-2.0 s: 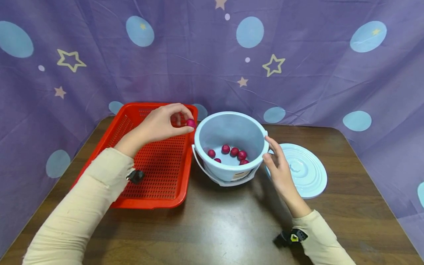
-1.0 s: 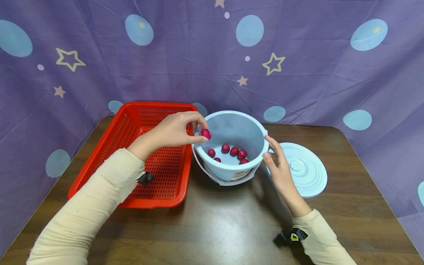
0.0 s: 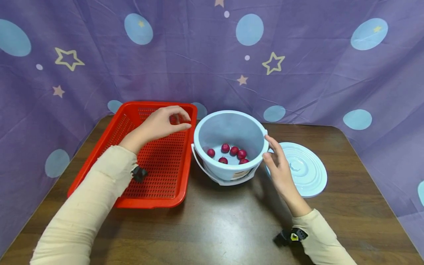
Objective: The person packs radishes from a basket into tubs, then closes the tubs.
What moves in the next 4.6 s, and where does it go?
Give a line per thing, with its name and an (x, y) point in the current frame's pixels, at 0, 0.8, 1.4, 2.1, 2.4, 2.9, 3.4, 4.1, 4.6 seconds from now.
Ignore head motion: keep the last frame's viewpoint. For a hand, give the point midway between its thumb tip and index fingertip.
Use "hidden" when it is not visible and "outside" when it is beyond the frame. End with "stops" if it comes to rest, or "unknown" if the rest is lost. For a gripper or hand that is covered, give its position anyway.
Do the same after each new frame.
small red radish: hidden (163, 134) (163, 134) (163, 133) (162, 133) (165, 131) (165, 124) (174, 128) (182, 126)
left hand: (185, 124) (169, 124) (164, 127) (159, 134) (160, 134) (163, 131) (163, 125) (169, 129) (178, 127)

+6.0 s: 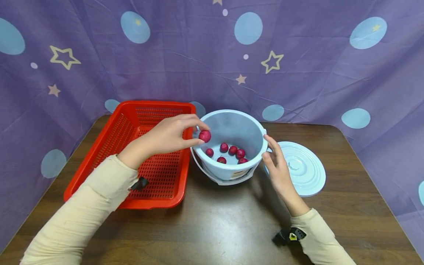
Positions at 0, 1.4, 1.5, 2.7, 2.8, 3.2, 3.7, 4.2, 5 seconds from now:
left hand: (201, 139) (199, 142) (201, 140) (247, 165) (252, 169) (275, 187) (281, 181) (273, 174) (268, 171)
right hand: (259, 144) (259, 144) (259, 144) (301, 152) (304, 153) (313, 156) (318, 156) (312, 158) (312, 159)

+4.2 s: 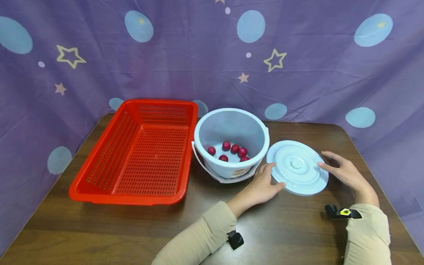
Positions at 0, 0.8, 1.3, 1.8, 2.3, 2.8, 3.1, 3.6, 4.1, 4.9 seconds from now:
light blue round tub lid: (297, 166) (297, 167) (295, 167) (298, 164) (311, 164) (319, 159) (317, 152) (304, 140) (283, 135) (242, 133)
left hand: (275, 173) (270, 170) (270, 174) (270, 172) (273, 168) (284, 162) (281, 154) (260, 136) (234, 125) (201, 134)
right hand: (315, 158) (315, 159) (315, 160) (318, 152) (332, 141) (346, 140) (344, 137) (335, 133) (319, 136) (279, 144)

